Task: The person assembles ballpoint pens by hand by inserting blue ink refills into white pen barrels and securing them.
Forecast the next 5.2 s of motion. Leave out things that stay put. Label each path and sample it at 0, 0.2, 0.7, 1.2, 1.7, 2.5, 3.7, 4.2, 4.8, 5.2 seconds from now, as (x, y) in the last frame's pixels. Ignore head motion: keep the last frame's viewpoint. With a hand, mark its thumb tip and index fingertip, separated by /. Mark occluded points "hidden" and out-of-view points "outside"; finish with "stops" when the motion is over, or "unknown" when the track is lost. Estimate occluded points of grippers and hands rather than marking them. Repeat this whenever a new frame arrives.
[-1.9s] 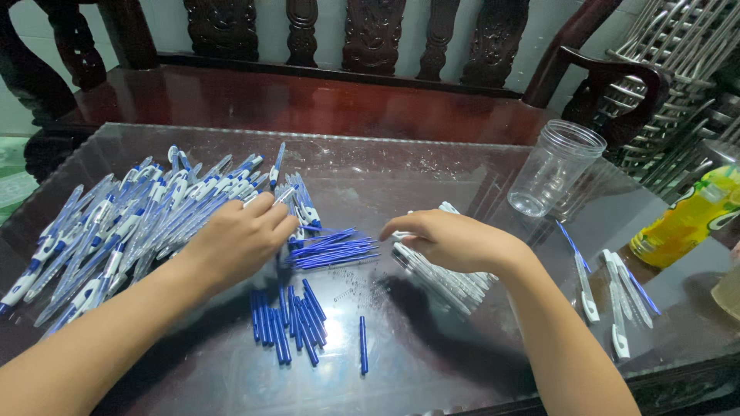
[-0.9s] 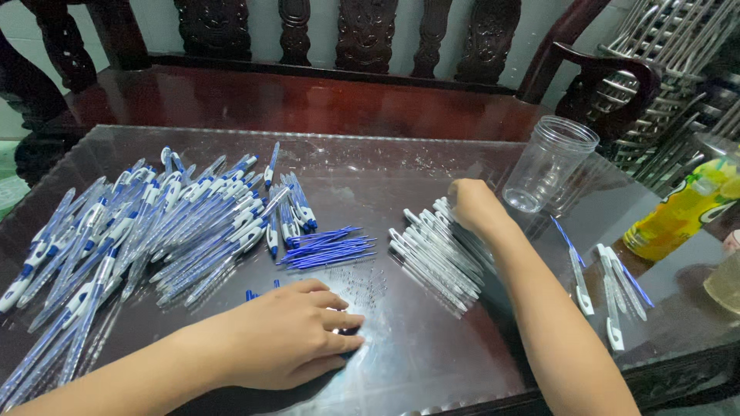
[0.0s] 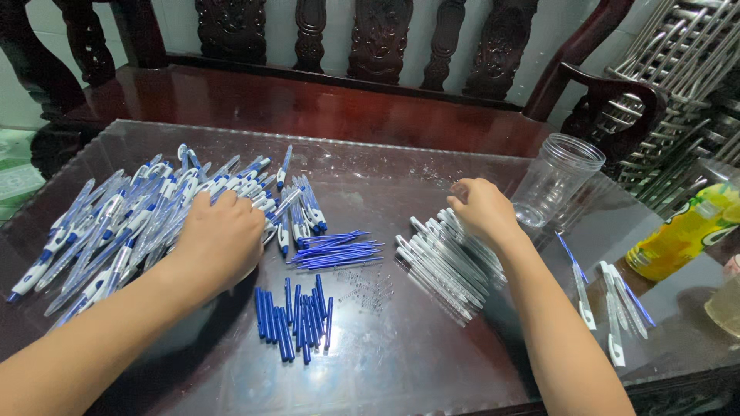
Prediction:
clear and white pen barrel: hidden (282, 200) (338, 249) (345, 263) (387, 216) (392, 234) (417, 258) (435, 228) (450, 214) (483, 239)
clear and white pen barrel: hidden hidden hidden hidden hidden hidden hidden hidden (271, 185) (354, 243)
dark blue pen tube: hidden hidden hidden hidden (313, 205) hidden (325, 297) stops
thin blue ink refill: hidden hidden hidden hidden hidden (351, 236) (332, 238) hidden hidden hidden
left hand: (253, 235)/(249, 229) (278, 217)/(263, 211) (351, 271)/(330, 232) (336, 264)/(312, 262) (293, 202)/(280, 229) (336, 290)/(321, 278) (290, 238)/(293, 241) (267, 232)/(259, 223) (264, 201)/(254, 201) (341, 264)/(353, 229)
right hand: (451, 201)/(453, 192) (430, 191)/(426, 179) (367, 241)/(324, 236) (344, 269)/(339, 263) (393, 221)/(363, 205) (389, 243)/(360, 232) (416, 266)/(395, 265) (444, 233)/(425, 225) (452, 222)/(448, 209) (356, 261)/(332, 234)

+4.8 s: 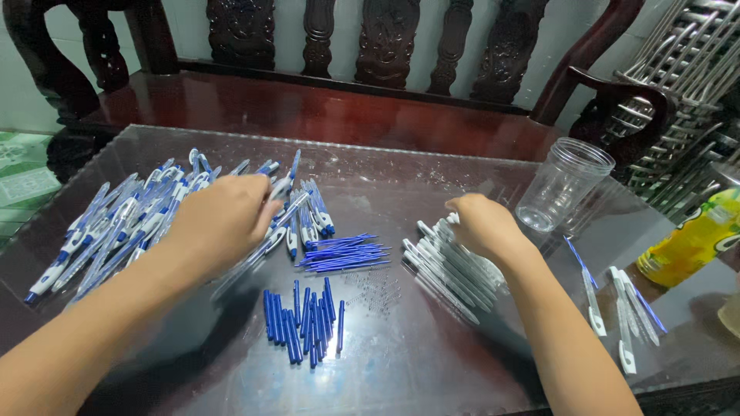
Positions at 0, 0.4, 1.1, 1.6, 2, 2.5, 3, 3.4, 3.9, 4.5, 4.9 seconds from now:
clear and white pen barrel: (454, 218) (486, 242) hidden hidden hidden hidden hidden hidden hidden hidden hidden
clear and white pen barrel: (277, 188) (359, 246) (382, 230) (407, 221) (385, 253) (416, 251) (435, 236) (445, 220) (457, 227) (484, 242) hidden
clear and white pen barrel: hidden hidden hidden hidden hidden hidden hidden hidden hidden (381, 243) (363, 255)
dark blue pen tube: hidden hidden (335, 223) (322, 306) (311, 369) stops
thin blue ink refill: hidden hidden hidden (385, 216) (355, 251) (335, 233) hidden hidden hidden hidden hidden
left hand: (271, 204)/(262, 204) (345, 266)/(357, 231) (310, 210)/(297, 249) (315, 321)/(292, 327) (342, 262)/(336, 248) (291, 227)/(293, 234) (292, 237)/(290, 221) (252, 250)/(249, 238) (244, 235)/(240, 237) (358, 264)/(342, 237) (330, 253)/(340, 249)
right hand: (456, 226)/(452, 213) (360, 263)/(337, 237) (388, 237)/(355, 212) (410, 228)/(387, 218) (383, 257)/(358, 254) (411, 260)/(391, 252) (434, 250)/(417, 237) (451, 231)/(441, 212) (417, 203)/(416, 194) (387, 243)/(368, 249) (369, 261)/(355, 254)

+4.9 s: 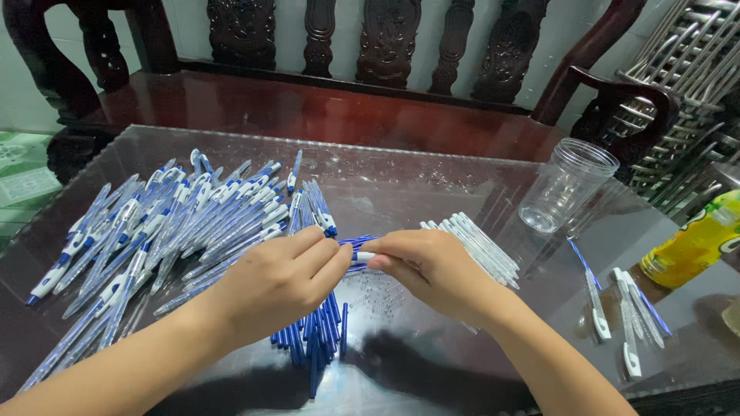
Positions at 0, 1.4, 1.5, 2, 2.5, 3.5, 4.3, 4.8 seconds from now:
clear and white pen barrel: (365, 255) (371, 251) (377, 245) (421, 212) (399, 241) (439, 218) hidden hidden
dark blue pen tube: hidden (371, 248) (371, 240) (370, 265) (368, 292) stops
thin blue ink refill: hidden hidden hidden (389, 207) (360, 242) hidden hidden hidden
left hand: (333, 254)/(343, 250) (358, 248)/(342, 274) (352, 238)/(338, 266) (313, 272)/(301, 282) (334, 257)/(318, 247) (298, 242)/(285, 225) (278, 249)/(270, 248) (283, 190)/(271, 203)
right hand: (372, 262)/(358, 255) (385, 249)/(365, 252) (384, 245)/(367, 244) (424, 210)/(404, 204) (399, 239)/(382, 240) (445, 228)/(437, 220) (432, 212)/(425, 197) (366, 246)/(360, 250)

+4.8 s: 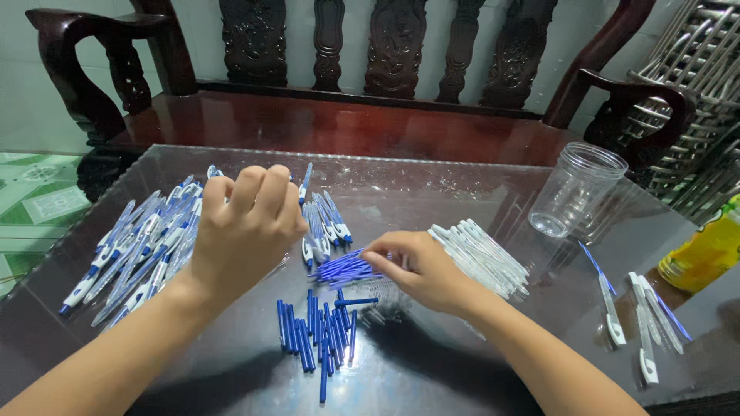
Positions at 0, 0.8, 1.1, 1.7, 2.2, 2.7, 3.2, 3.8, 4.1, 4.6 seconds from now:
clear and white pen barrel: hidden (365, 251) (368, 264) (356, 257) (368, 259) (404, 246) (392, 277) (367, 286) (411, 259) (434, 275)
dark blue pen tube: hidden (343, 247) (342, 250) (341, 256) (340, 261) (309, 307) hidden hidden hidden hidden
thin blue ink refill: hidden hidden hidden hidden hidden (371, 247) (356, 284) (360, 293) (346, 288) (346, 288)
left hand: (285, 204)/(274, 216) (352, 253)/(350, 218) (352, 268)/(338, 263) (343, 242)/(317, 287) (335, 247)/(321, 287) (302, 303)/(303, 298) (359, 295)/(358, 274) (372, 301)/(371, 295) (341, 264)/(344, 270) (330, 260)/(329, 265)
right hand: (368, 256)/(362, 260) (382, 254)/(387, 281) (382, 268)/(373, 271) (379, 264)/(347, 251) (381, 265)/(349, 256) (410, 252)/(386, 244) (394, 286)/(371, 270) (387, 276)/(380, 286) (408, 263)/(382, 258) (432, 290)/(409, 279)

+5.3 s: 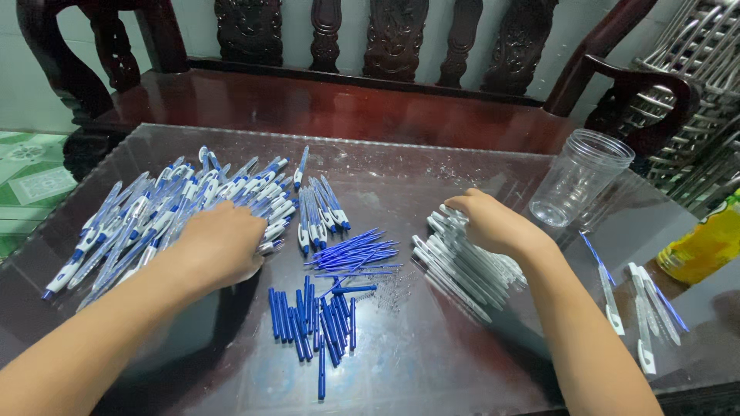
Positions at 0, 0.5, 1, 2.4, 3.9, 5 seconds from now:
clear and white pen barrel: hidden hidden (366, 234) (394, 220) (448, 186) hidden
dark blue pen tube: hidden hidden (345, 231) (324, 326) hidden hidden
left hand: (258, 254)/(250, 243) (269, 223)/(259, 215) (347, 244)/(353, 219) (327, 340)/(288, 327) (302, 235)/(300, 237) (342, 274)/(356, 258)
right hand: (470, 225)/(450, 208) (448, 207)/(436, 181) (377, 242)/(351, 216) (405, 229)/(374, 208) (465, 206)/(451, 191) (360, 287)/(345, 217)

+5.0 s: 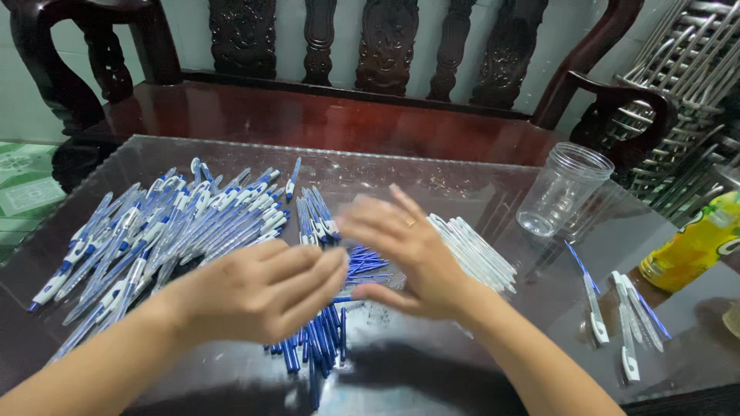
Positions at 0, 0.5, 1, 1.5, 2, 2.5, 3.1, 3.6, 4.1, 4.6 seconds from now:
clear and white pen barrel: hidden (350, 266) (350, 264) (356, 266) (365, 259) (387, 247) (403, 259) (429, 263) (445, 227) hidden
dark blue pen tube: hidden hidden hidden hidden (324, 258) (302, 312) (309, 313) stops
thin blue ink refill: hidden hidden hidden hidden hidden (360, 246) (349, 256) hidden hidden hidden
left hand: (333, 284)/(347, 268) (317, 262)/(329, 248) (333, 260)/(311, 280) (336, 269)/(324, 268) (309, 255)/(304, 288) (291, 310)/(302, 302) (310, 268)/(315, 263) (300, 247)/(307, 238) (297, 252)/(298, 253) (293, 253)/(298, 256)
right hand: (350, 296)/(336, 228) (352, 278)/(351, 263) (354, 266)/(330, 251) (365, 272)/(343, 258) (382, 258)/(343, 250) (388, 248)/(370, 242) (399, 263)/(375, 256) (439, 277)/(415, 257) (448, 239)/(439, 226) (425, 226)/(423, 211)

